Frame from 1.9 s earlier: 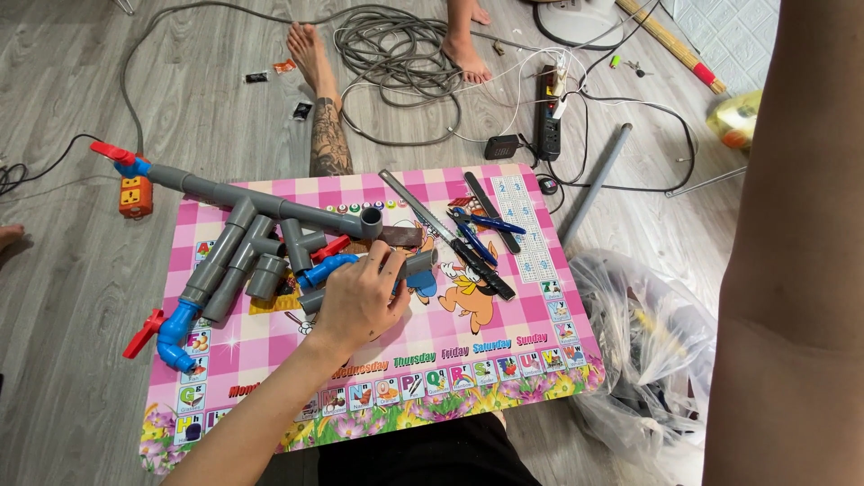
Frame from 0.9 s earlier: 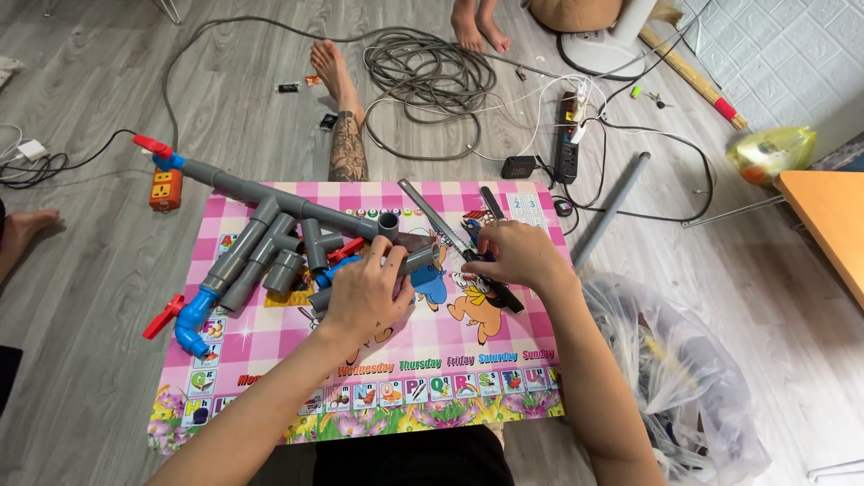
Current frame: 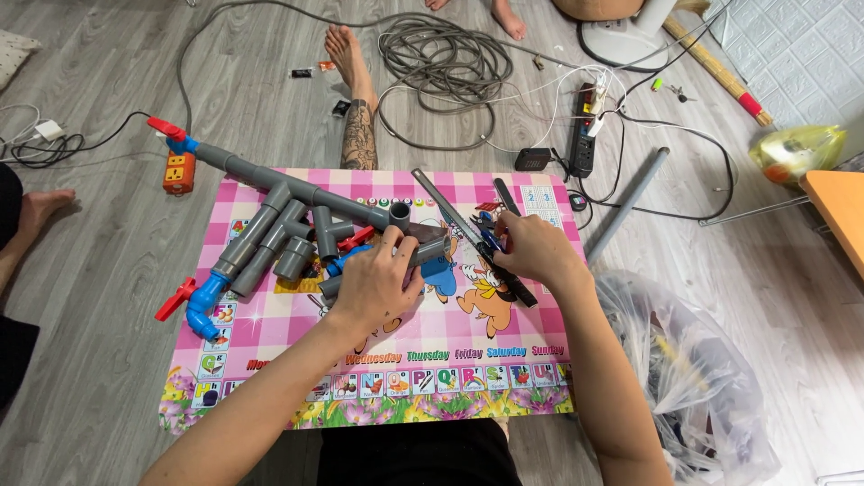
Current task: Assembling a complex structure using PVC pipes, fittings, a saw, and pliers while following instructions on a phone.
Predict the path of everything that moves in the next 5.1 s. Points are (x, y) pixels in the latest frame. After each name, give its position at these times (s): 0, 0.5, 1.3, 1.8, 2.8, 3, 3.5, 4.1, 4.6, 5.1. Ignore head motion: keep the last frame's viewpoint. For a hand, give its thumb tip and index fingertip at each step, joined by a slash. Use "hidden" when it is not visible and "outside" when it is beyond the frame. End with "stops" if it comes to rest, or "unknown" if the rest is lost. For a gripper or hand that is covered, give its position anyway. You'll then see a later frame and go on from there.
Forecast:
blue-handled cutting pliers: (491, 236) (509, 204) (463, 218) (458, 224) (459, 229) (463, 228) (506, 200) (501, 209) (499, 204) (497, 216)
short gray PVC pipe with angled cut end: (427, 251) (421, 242) (401, 211) (405, 213) (405, 219) (404, 218) (412, 232) (420, 237) stops
left hand: (418, 264)/(414, 244) (412, 256)/(406, 235) (395, 227)/(386, 203) (398, 230)/(390, 203) (397, 231)/(390, 210) (396, 229)/(389, 209) (408, 241)/(396, 219) (416, 248)/(404, 227) stops
right hand: (498, 254)/(504, 237) (512, 214)/(520, 217) (457, 223)/(455, 186) (449, 231)/(451, 191) (455, 227)/(454, 205) (458, 227)/(456, 206) (496, 202)/(508, 189) (494, 210)/(507, 202) (492, 209)/(501, 190) (494, 220)/(494, 205)

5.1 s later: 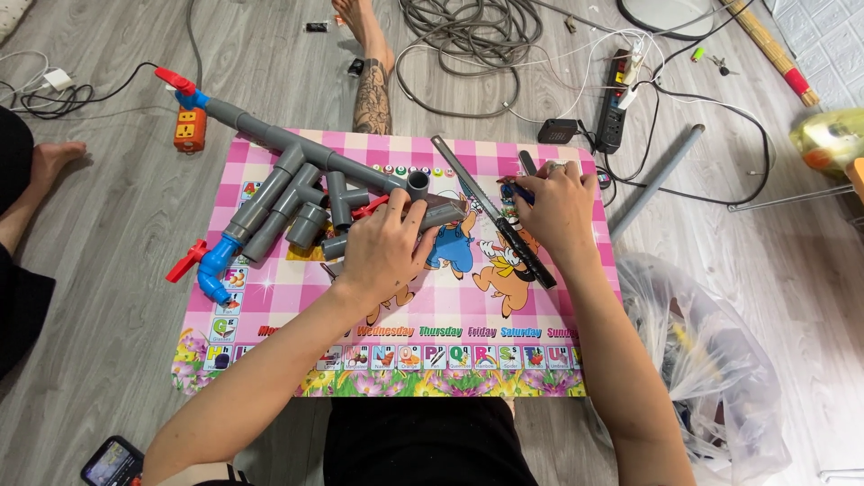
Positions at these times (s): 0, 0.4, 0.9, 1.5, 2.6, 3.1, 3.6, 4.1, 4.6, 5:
blue-handled cutting pliers: (521, 192) (564, 158) (549, 149) (585, 127) (613, 122) (597, 136) (597, 141) (652, 161) (666, 189) (655, 183)
right hand: (517, 195)/(518, 180) (556, 152)/(559, 139) (557, 150)/(549, 142) (593, 135)/(585, 122) (603, 132)/(599, 121) (602, 144)/(591, 139) (600, 145)/(583, 147) (660, 158)/(667, 149) (629, 174)/(669, 179) (627, 165)/(659, 174)

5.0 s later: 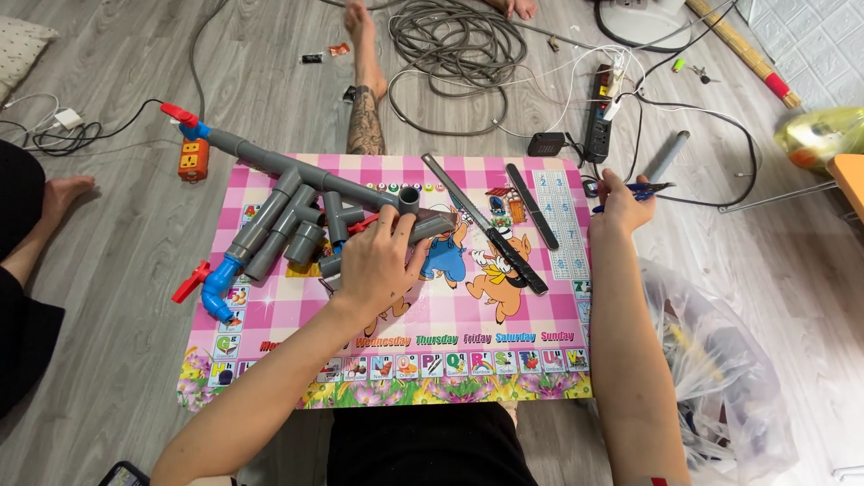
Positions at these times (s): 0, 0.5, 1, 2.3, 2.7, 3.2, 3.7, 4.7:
blue-handled cutting pliers: (640, 190) (543, 180) (478, 207) (483, 215) (552, 177) (554, 181) (473, 215) (467, 218)
short gray PVC pipe with angled cut end: (428, 228) (418, 212) stops
left hand: (426, 240)/(412, 218) (411, 228)/(406, 202) (409, 221)/(408, 197) stops
right hand: (611, 174)/(643, 182) (543, 173)/(533, 153) (470, 209)/(461, 176) (473, 210)/(467, 186) (543, 178)/(549, 160) (542, 183)/(550, 167) (461, 212)/(456, 189) (454, 212)/(451, 193)

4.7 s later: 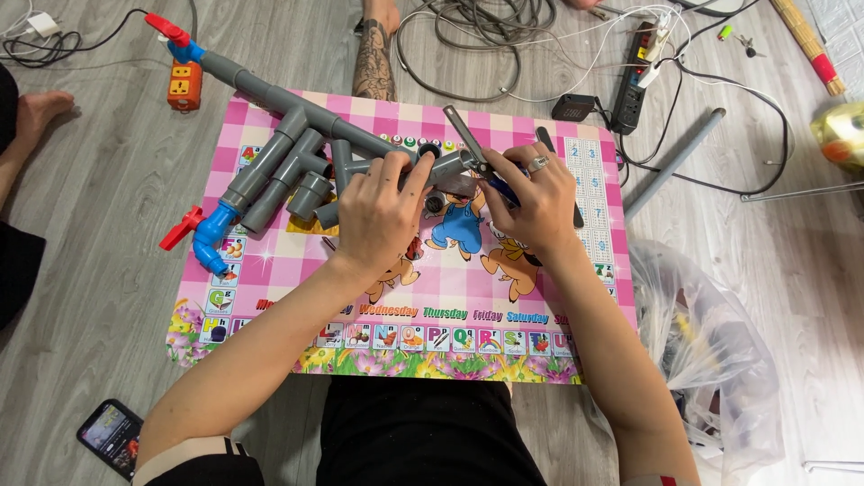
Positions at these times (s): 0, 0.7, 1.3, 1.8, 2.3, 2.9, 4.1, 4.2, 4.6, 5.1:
blue-handled cutting pliers: (497, 182) (486, 181) (499, 178) (587, 168) (592, 160) (584, 162) (557, 166) (549, 172) (513, 185) (501, 187)
left hand: (427, 178)/(429, 157) (414, 173)/(429, 152) (415, 175)/(423, 154) (423, 184)/(422, 161) (424, 194)/(427, 167) (425, 197)/(430, 172) (437, 195)/(437, 163) (432, 194)/(437, 159) (423, 191)/(444, 156) (418, 191)/(440, 158)
right hand: (483, 174)/(483, 152) (478, 174)/(474, 157) (485, 169)/(489, 152) (571, 170)/(579, 158) (580, 158)/(592, 145) (572, 163)/(582, 153) (545, 154)/(546, 135) (541, 172)/(539, 145) (506, 184)/(504, 158) (494, 187)/(492, 163)

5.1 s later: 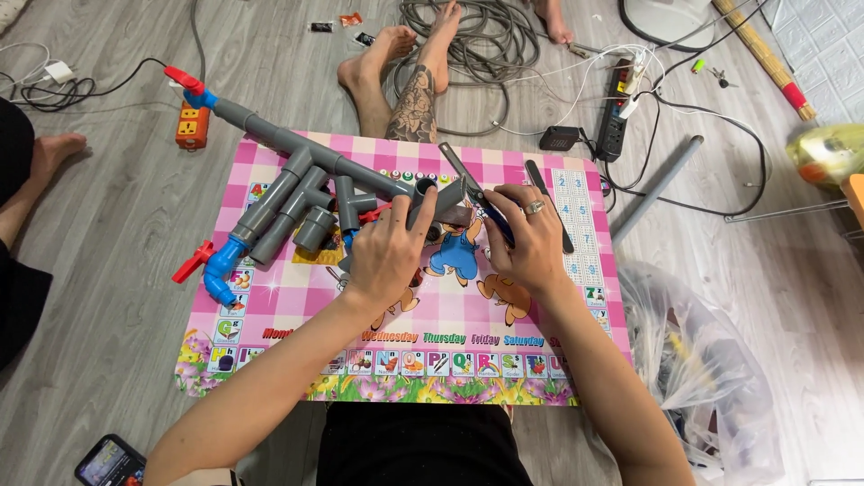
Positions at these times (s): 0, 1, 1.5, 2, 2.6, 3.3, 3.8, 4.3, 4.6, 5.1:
blue-handled cutting pliers: (493, 213) (515, 206) (502, 215) (491, 215) (493, 216) (493, 215) (496, 217) (498, 215) stops
short gray PVC pipe with angled cut end: (447, 197) (448, 213) (442, 212) (445, 214) (448, 216) stops
left hand: (415, 218)/(434, 187) (438, 238)/(442, 191) (450, 229)/(445, 203) (453, 230)/(447, 203) stops
right hand: (487, 214)/(484, 192) (509, 202)/(507, 180) (495, 207)/(492, 184) (483, 209)/(481, 185) (487, 212)/(479, 190) (485, 208)/(483, 186) (489, 210)/(481, 189) (489, 208)/(486, 184) (487, 207)/(486, 184) (496, 207)/(490, 183)

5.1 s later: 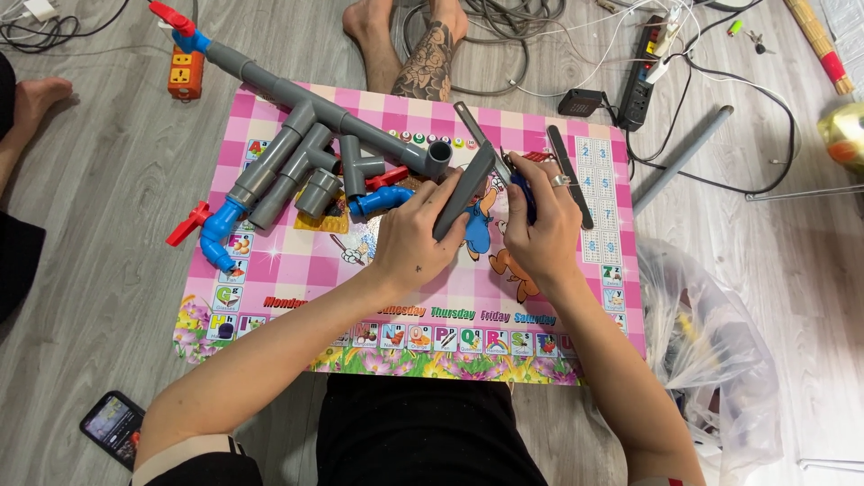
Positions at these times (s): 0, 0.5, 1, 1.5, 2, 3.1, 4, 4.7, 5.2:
blue-handled cutting pliers: (522, 190) (518, 190) (524, 190) (531, 191) (530, 193) (533, 189) (528, 194) (603, 170) (647, 173)
left hand: (466, 211)/(462, 170) (465, 212)/(461, 168) (465, 214)/(465, 168) (463, 212)/(463, 167) (459, 212)/(464, 168) (451, 210)/(464, 167) (435, 204)/(468, 178) (437, 212)/(469, 182) (436, 214)/(464, 182)
right hand: (515, 181)/(510, 155) (506, 180)/(506, 153) (519, 183)/(508, 156) (520, 177)/(510, 152) (521, 179)/(506, 157) (525, 180)/(511, 158) (517, 184)/(513, 163) (590, 156)/(593, 138) (627, 169)/(633, 156)

